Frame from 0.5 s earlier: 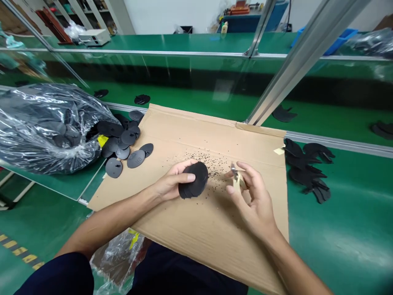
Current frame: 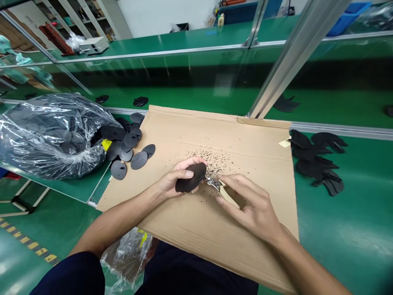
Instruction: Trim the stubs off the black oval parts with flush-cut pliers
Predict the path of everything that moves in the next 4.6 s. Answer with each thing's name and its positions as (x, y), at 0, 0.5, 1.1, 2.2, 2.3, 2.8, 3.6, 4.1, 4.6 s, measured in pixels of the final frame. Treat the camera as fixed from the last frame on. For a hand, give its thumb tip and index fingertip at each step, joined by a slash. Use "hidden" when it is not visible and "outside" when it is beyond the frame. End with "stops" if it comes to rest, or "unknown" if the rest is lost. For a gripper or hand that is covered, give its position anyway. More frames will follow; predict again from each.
flush-cut pliers with cream handles: (220, 188) (220, 189) (226, 179) (221, 184) (221, 185) (219, 185) (219, 185) (224, 182) (228, 176)
layered black oval part: (191, 178) (191, 179) (201, 191) (198, 173) (197, 172) (197, 174) (197, 175) (195, 174) (201, 180)
left hand: (195, 175)/(204, 163) (195, 176)/(203, 163) (206, 191)/(214, 172) (198, 167)/(197, 160) (198, 168)/(198, 162) (199, 172)/(200, 165) (199, 172)/(201, 165) (198, 169)/(198, 163) (203, 174)/(204, 164)
right hand: (219, 195)/(215, 176) (219, 196)/(214, 176) (227, 181)/(224, 167) (218, 191)/(219, 175) (218, 191)/(219, 175) (219, 190)/(219, 176) (221, 188)/(218, 176) (226, 183)/(222, 173) (228, 179)/(229, 166)

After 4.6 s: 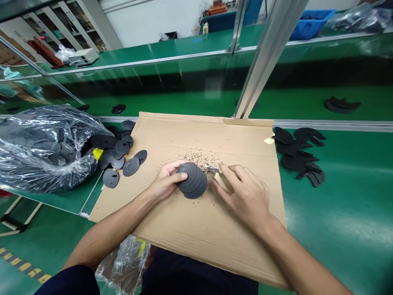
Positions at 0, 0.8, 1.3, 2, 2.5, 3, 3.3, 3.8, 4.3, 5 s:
flush-cut pliers with cream handles: (216, 174) (202, 195) (214, 176) (209, 187) (219, 183) (216, 187) (209, 188) (209, 189) (205, 191) (203, 194)
layered black oval part: (192, 180) (195, 175) (196, 137) (176, 108) stops
curved black plastic part: (255, 105) (255, 105) hidden hidden (228, 100) (206, 179) (194, 179) (198, 179) stops
flat black oval plate: (131, 166) (131, 166) (131, 166) (131, 166) (131, 166) (131, 166) (142, 162) (162, 155) (187, 165) (195, 174)
left hand: (190, 173)/(192, 164) (190, 163)/(197, 168) (196, 131)/(199, 132) (223, 109)/(225, 102) (229, 105)/(230, 101) (202, 177)/(202, 168) (148, 163)/(149, 155) (163, 148)/(163, 147) (194, 169)/(194, 159) (195, 178)/(203, 163)
right hand: (216, 176)/(216, 164) (207, 194)/(204, 186) (219, 181)/(217, 170) (210, 193)/(213, 181) (219, 187)/(224, 174) (209, 192)/(204, 177) (204, 194)/(201, 181) (205, 196)/(203, 182) (203, 198)/(200, 184) (201, 203)/(198, 186)

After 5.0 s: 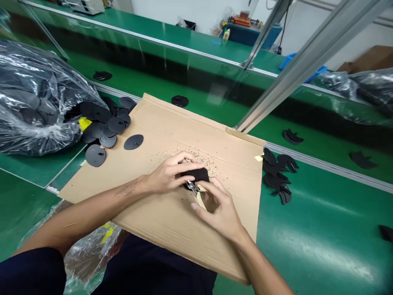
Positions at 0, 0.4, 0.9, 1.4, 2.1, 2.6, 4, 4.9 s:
flush-cut pliers with cream handles: (197, 193) (198, 192) (199, 191) (198, 196) (194, 198) (194, 198) (194, 198) (204, 186)
curved black plastic part: (199, 179) (199, 179) (200, 178) (195, 181) (195, 184) (195, 184) (190, 180) (175, 176)
flat black oval plate: (196, 174) (196, 173) (198, 176) (193, 179) (192, 182) (193, 182) (188, 179) (177, 174)
left hand: (193, 177)/(205, 165) (194, 177)/(206, 165) (192, 180)/(208, 173) (197, 184)/(204, 173) (192, 182)/(203, 177) (193, 183)/(204, 175) (195, 183)/(207, 173) (188, 165)/(195, 166)
right hand: (193, 201)/(194, 185) (193, 201)/(194, 184) (194, 200)/(195, 181) (194, 203)/(196, 184) (191, 205)/(192, 184) (191, 206)/(191, 184) (192, 205)/(191, 184) (203, 191)/(201, 176)

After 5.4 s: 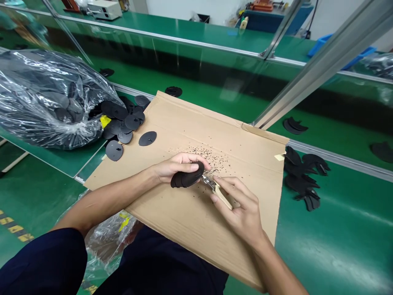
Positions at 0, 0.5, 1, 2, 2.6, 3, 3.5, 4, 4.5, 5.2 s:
flush-cut pliers with cream handles: (214, 187) (223, 180) (224, 176) (217, 179) (217, 180) (216, 181) (223, 175) (224, 179) (207, 189) (214, 187)
curved black plastic part: (187, 175) (188, 173) (198, 174) (202, 164) (202, 166) (202, 166) (204, 183) (205, 165) (211, 174) (199, 147)
flat black oval plate: (189, 173) (190, 171) (197, 173) (200, 164) (201, 166) (201, 166) (203, 176) (201, 163) (209, 172) (197, 145)
left hand: (201, 166)/(207, 168) (202, 165)/(206, 167) (206, 169)/(213, 159) (201, 161)/(207, 151) (203, 162)/(207, 153) (203, 162)/(207, 153) (205, 175)/(214, 163) (205, 164)/(198, 157) (205, 162)/(205, 171) (207, 144)/(203, 143)
right hand: (213, 192)/(211, 175) (220, 185)/(221, 169) (224, 179)/(226, 165) (215, 184)/(218, 169) (217, 184)/(216, 169) (217, 184)/(215, 172) (222, 178)/(225, 167) (218, 186)/(221, 170) (208, 193)/(208, 180) (216, 189)/(218, 178)

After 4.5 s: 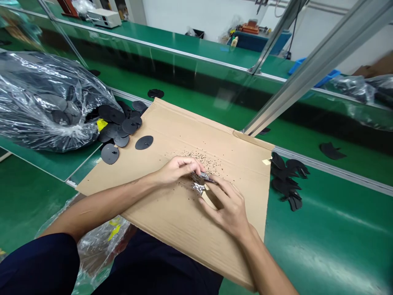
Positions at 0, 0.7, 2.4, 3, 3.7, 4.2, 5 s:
flush-cut pliers with cream handles: (202, 191) (208, 189) (195, 197) (204, 199) (217, 187) (214, 189) (211, 190)
curved black plastic part: (205, 177) (196, 152) (188, 105) stops
flat black oval plate: (203, 175) (194, 150) (188, 105) stops
curved black plastic part: (265, 131) (265, 131) (248, 123) (206, 181) (220, 174) (221, 176) (217, 177)
flat black oval plate: (144, 143) (144, 143) (144, 143) (144, 143) (150, 138) (151, 132) (211, 172)
left hand: (200, 165)/(200, 174) (202, 149)/(198, 148) (256, 121)/(246, 115) (204, 181)/(200, 175) (150, 142)/(154, 142) (155, 133)/(155, 132) (208, 168)/(214, 163)
right hand: (203, 195)/(203, 183) (211, 191)/(212, 180) (198, 200)/(201, 195) (203, 202)/(203, 186) (214, 190)/(216, 177) (213, 193)/(217, 179) (207, 196)/(209, 182)

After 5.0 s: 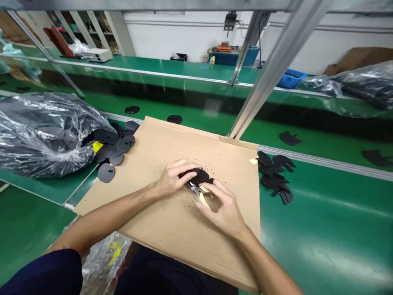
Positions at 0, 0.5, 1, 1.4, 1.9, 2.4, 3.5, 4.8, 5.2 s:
flush-cut pliers with cream handles: (200, 193) (196, 196) stops
curved black plastic part: (203, 179) (198, 181) (199, 182) (198, 181) (198, 183) (194, 179) stops
flat black oval plate: (196, 175) (194, 177) (195, 178) (194, 176) (194, 178) (190, 173) stops
left hand: (194, 172)/(199, 167) (193, 176)/(198, 169) (193, 178)/(200, 172) (194, 176)/(199, 170) (193, 178)/(201, 173) (194, 171)/(197, 170) (191, 175)/(198, 168) (194, 181)/(201, 174) (194, 183)/(200, 179)
right hand: (197, 199)/(197, 185) (193, 203)/(193, 187) (193, 203)/(191, 187) (193, 203)/(193, 186) (192, 204)/(190, 188) (192, 204)/(190, 187) (194, 203)/(190, 186) (193, 206)/(189, 185) (192, 207)/(189, 187)

